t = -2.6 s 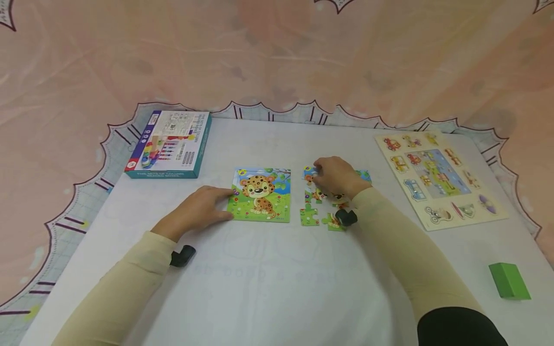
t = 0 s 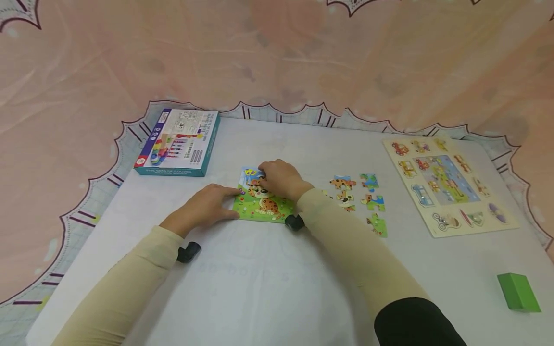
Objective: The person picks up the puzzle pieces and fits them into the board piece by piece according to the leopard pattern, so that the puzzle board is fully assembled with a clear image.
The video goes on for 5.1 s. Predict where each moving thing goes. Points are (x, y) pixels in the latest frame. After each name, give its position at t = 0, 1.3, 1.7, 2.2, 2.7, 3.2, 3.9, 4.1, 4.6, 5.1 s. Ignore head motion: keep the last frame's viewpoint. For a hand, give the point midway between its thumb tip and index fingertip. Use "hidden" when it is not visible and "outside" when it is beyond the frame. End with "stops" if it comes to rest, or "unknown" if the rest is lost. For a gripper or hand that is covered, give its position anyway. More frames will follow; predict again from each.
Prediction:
puzzle piece with leopard forehead: (343, 183) (343, 183) (343, 183) (343, 183) (343, 183) (343, 183) (341, 181) (341, 180) (339, 177) (318, 176)
right hand: (254, 175) (248, 172) (268, 163) (297, 163) (327, 172) (342, 182) (341, 182) (341, 182) (338, 179) (319, 177)

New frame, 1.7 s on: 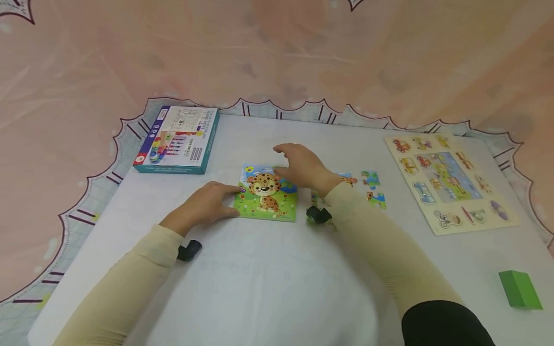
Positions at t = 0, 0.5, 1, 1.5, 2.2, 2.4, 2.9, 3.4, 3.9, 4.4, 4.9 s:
puzzle piece with leopard forehead: (347, 179) (347, 179) (347, 179) (344, 180) (342, 178) (342, 178) (340, 175) (319, 173) (298, 176) (283, 178) (272, 179)
right hand: (268, 160) (298, 161) (328, 169) (343, 179) (341, 180) (341, 179) (339, 176) (320, 174) (298, 175) (285, 177) (274, 178)

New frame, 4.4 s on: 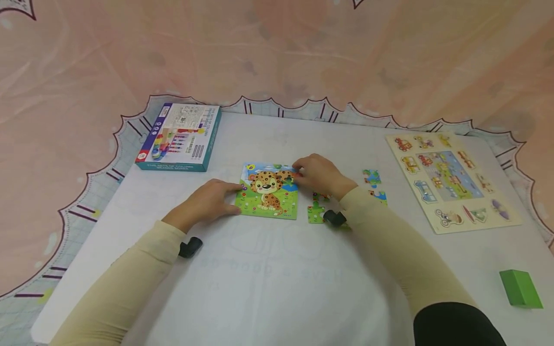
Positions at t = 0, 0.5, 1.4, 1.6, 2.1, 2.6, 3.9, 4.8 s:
puzzle piece with leopard forehead: (285, 176) (273, 177) (269, 175) stops
right hand: (286, 175) (276, 176) (270, 174) (269, 173) (268, 174) (267, 174) (270, 170) (323, 160)

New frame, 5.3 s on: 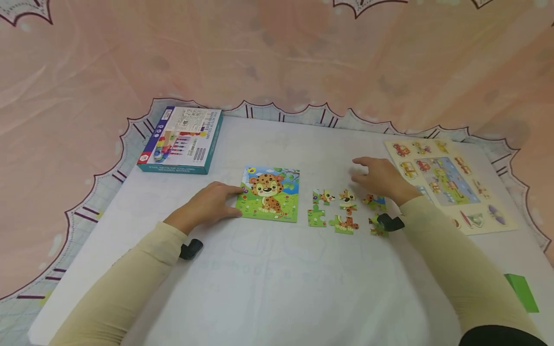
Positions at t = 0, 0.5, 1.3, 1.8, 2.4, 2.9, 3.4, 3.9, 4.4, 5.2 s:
blue corner puzzle piece with green leaves: (371, 181) (371, 181) (370, 181) (370, 181) (369, 178) (363, 174) (346, 169) (324, 169) (306, 172) (294, 178)
right hand: (346, 170) (361, 178) (368, 182) (366, 182) (363, 180) (357, 176) (340, 171) (319, 171) (301, 173) (288, 179)

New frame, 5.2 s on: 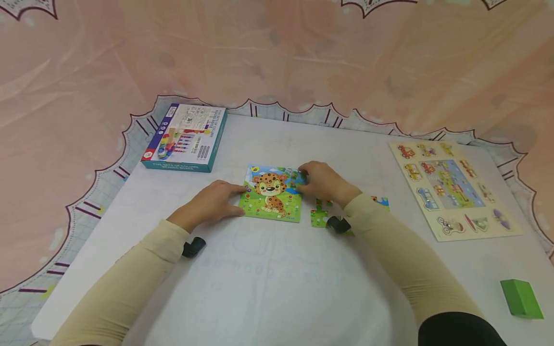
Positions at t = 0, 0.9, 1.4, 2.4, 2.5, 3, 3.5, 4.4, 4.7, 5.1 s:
right hand: (291, 179) (284, 179) (283, 179) (287, 178) (291, 176) (313, 181) (321, 193) stops

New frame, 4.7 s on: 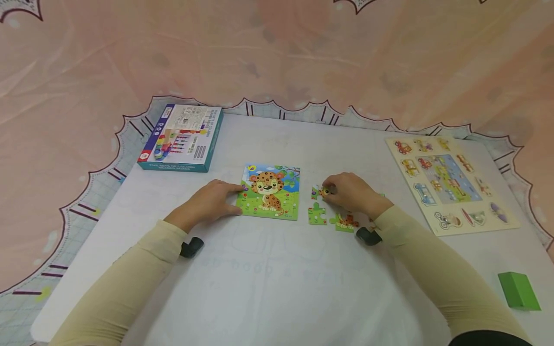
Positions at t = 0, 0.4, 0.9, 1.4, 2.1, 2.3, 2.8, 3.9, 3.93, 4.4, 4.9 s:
green puzzle piece with leopard cheek: (321, 191) (320, 189) (312, 188) (300, 188) (278, 189) (273, 189) (263, 189) (253, 187) stops
right hand: (318, 193) (316, 191) (309, 187) (294, 188) (275, 191) (272, 192) (261, 189) (251, 187) stops

